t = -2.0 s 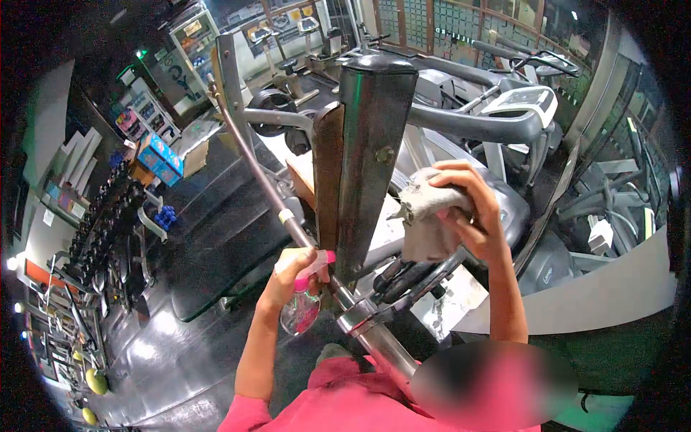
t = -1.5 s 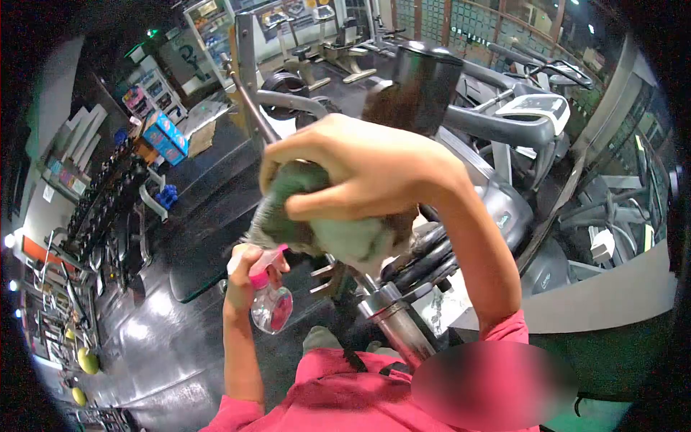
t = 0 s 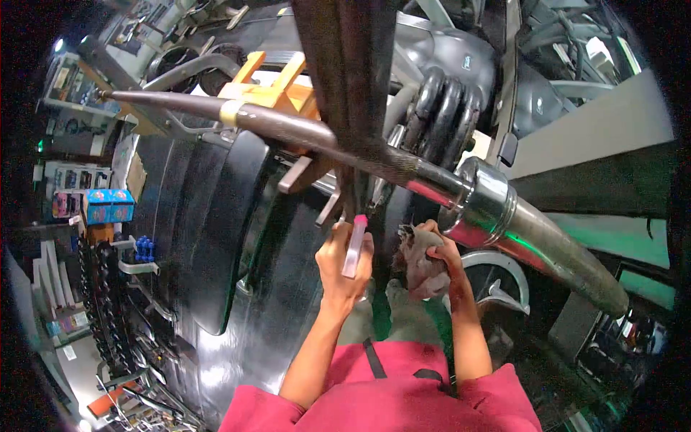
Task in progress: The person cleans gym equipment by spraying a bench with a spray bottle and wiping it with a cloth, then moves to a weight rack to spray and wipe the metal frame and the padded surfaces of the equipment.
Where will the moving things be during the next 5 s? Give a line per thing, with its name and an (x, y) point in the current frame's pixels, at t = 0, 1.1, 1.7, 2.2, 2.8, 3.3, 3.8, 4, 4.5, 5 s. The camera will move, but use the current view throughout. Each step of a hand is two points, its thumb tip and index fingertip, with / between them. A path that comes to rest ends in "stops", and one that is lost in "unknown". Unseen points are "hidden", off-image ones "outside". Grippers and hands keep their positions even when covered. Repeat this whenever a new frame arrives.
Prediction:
clear spray bottle with pink nozzle: (355, 255) (334, 265) (346, 254) (342, 253) (348, 268) (345, 272) (343, 271) (345, 271) (351, 264) (347, 264)
grey cleaning cloth: (422, 262) (380, 166) (404, 206) (367, 203) (371, 199) (366, 211) (363, 217) (371, 212) (367, 217) (368, 218)
left hand: (363, 237)/(356, 235) (341, 243)/(343, 245) (354, 227)/(353, 234) (350, 230)/(347, 237) (358, 251)/(354, 255) (351, 252)/(352, 257) (348, 253)/(349, 258) (350, 254)/(351, 256) (355, 246)/(356, 251) (349, 248)/(351, 250)
right hand: (428, 249)/(421, 239) (387, 152)/(391, 143) (418, 194)/(413, 187) (379, 191)/(385, 184) (378, 189)/(382, 185) (376, 201)/(380, 195) (367, 218)/(372, 209) stops

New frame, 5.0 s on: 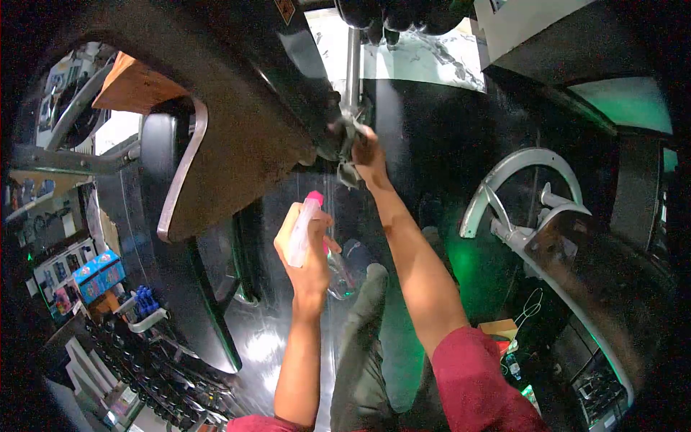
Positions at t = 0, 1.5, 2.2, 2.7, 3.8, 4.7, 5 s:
clear spray bottle with pink nozzle: (326, 251) outside outside outside outside (197, 431) (194, 418)
grey cleaning cloth: (349, 147) (211, 407) outside outside (177, 430) (180, 415) (178, 405)
left hand: (314, 214)/(326, 216) outside outside outside outside (193, 429)/(194, 426) (189, 415)/(191, 414)
right hand: (345, 139)/(350, 126) (202, 412)/(199, 388) outside outside outside/(174, 427) (181, 416)/(178, 412) (177, 406)/(175, 402)

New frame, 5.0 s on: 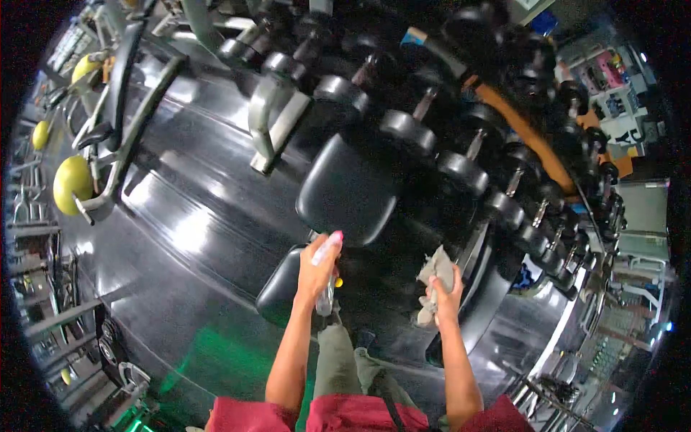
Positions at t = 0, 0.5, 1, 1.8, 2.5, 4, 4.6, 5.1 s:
clear spray bottle with pink nozzle: (325, 281) (334, 185) (328, 183) (327, 189) stops
grey cleaning cloth: (434, 283) (377, 185) (372, 173) (343, 143) (349, 137) (368, 151) (373, 152) (383, 160)
left hand: (338, 238)/(337, 256) (338, 150)/(342, 159) (322, 151)/(329, 162) stops
right hand: (432, 277)/(444, 265) (371, 180)/(381, 176) (369, 168)/(380, 164) (341, 143)/(343, 137) (349, 144)/(351, 134) (364, 148)/(376, 143) (368, 154)/(380, 149) (378, 159)/(388, 153)

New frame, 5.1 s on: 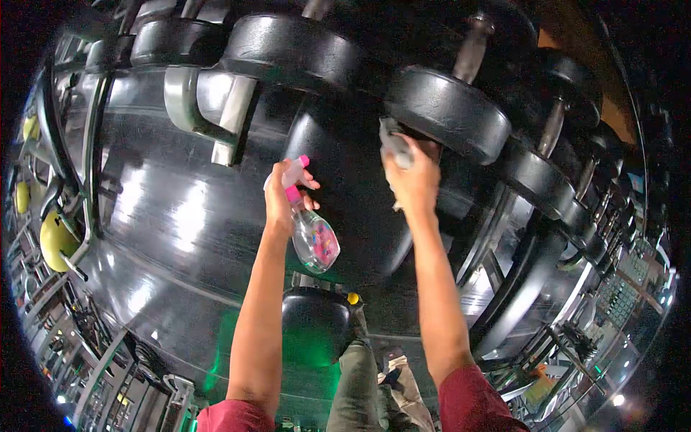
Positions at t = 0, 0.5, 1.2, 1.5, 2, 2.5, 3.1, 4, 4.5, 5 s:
clear spray bottle with pink nozzle: (309, 222) (338, 235) (337, 235) (336, 233) (337, 234) (336, 233) (339, 243) (328, 259) stops
grey cleaning cloth: (396, 150) (401, 155) (433, 175) (426, 190) (417, 188) (407, 173) (382, 177) (349, 178) (328, 187) (320, 149)
left hand: (285, 160)/(307, 174) (326, 170)/(344, 183) (326, 169)/(343, 183) (326, 167)/(344, 183) (327, 170)/(344, 184) (327, 167)/(344, 181) (322, 182)/(336, 191) (289, 208)/(315, 212) stops
right hand: (388, 150)/(404, 135) (395, 156)/(404, 140) (434, 162)/(453, 157) (428, 181)/(440, 172) (421, 186)/(427, 171) (407, 174)/(410, 158) (386, 188)/(386, 175) (350, 185)/(348, 169) (332, 193)/(323, 183) (329, 158)/(318, 144)

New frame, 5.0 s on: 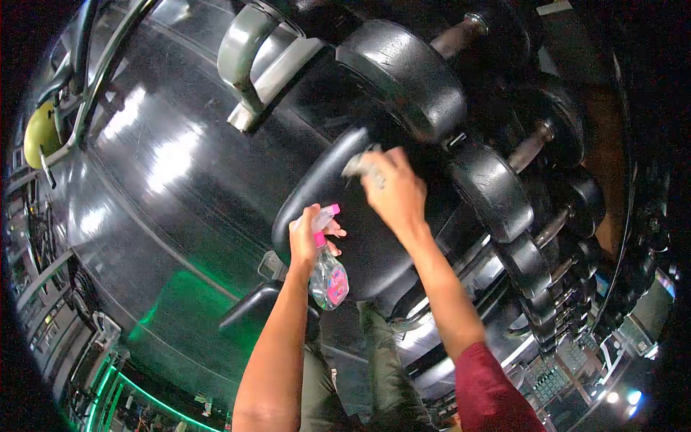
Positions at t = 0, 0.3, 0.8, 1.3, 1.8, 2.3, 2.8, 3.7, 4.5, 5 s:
clear spray bottle with pink nozzle: (326, 266) (325, 267) (325, 266) (326, 266) (322, 275) (291, 284) (290, 286) (289, 288) (302, 286) (315, 309)
grey cleaning cloth: (366, 167) (331, 180) (334, 139) (333, 136) (332, 156) (295, 202) (302, 190) (344, 217) (356, 234) (378, 237)
left hand: (312, 204)/(333, 217) (313, 206)/(334, 219) (314, 205)/(335, 217) (315, 205)/(336, 215) (301, 214)/(325, 216) (261, 229)/(287, 242) (257, 234)/(287, 246) (267, 235)/(292, 248) (294, 232)/(315, 246) (322, 264)/(334, 270)
right hand: (370, 179)/(367, 162) (337, 184)/(329, 177) (339, 142)/(341, 135) (334, 140)/(332, 131) (333, 165)/(333, 154) (301, 209)/(297, 198) (307, 200)/(305, 187) (345, 219)/(346, 207) (360, 246)/(360, 233) (381, 249)/(382, 239)

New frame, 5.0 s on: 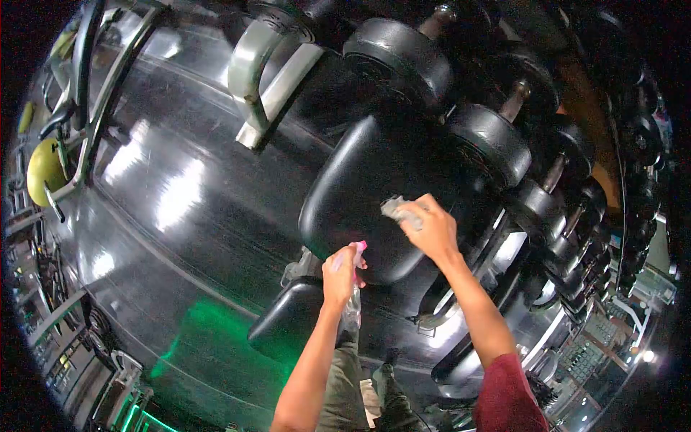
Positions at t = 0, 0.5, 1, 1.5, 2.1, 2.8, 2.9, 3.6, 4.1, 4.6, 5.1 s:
clear spray bottle with pink nozzle: (351, 292) (366, 288) (369, 285) (367, 287) (367, 286) (361, 285) (359, 284) (362, 284) (363, 286) (367, 314) (330, 325)
grey cleaning cloth: (401, 211) (411, 208) (410, 210) (403, 239) (427, 235) (431, 250) (413, 275) (400, 283) (392, 294) (438, 286) (374, 274)
left hand: (352, 244)/(364, 251) (371, 240)/(378, 249) (364, 238)/(378, 248) (360, 237)/(374, 251) (359, 234)/(372, 252) (355, 231)/(367, 251) (353, 230)/(366, 249) (359, 230)/(370, 250) (362, 231)/(373, 248) (374, 268)/(377, 280) (313, 283)/(330, 289)
right hand: (405, 222)/(404, 211) (414, 217)/(411, 206) (411, 221)/(410, 212) (409, 254)/(405, 242) (430, 247)/(431, 236) (440, 240)/(435, 240) (426, 259)/(421, 255) (414, 270)/(410, 269) (402, 285)/(401, 282) (443, 278)/(449, 270) (377, 287)/(377, 274)

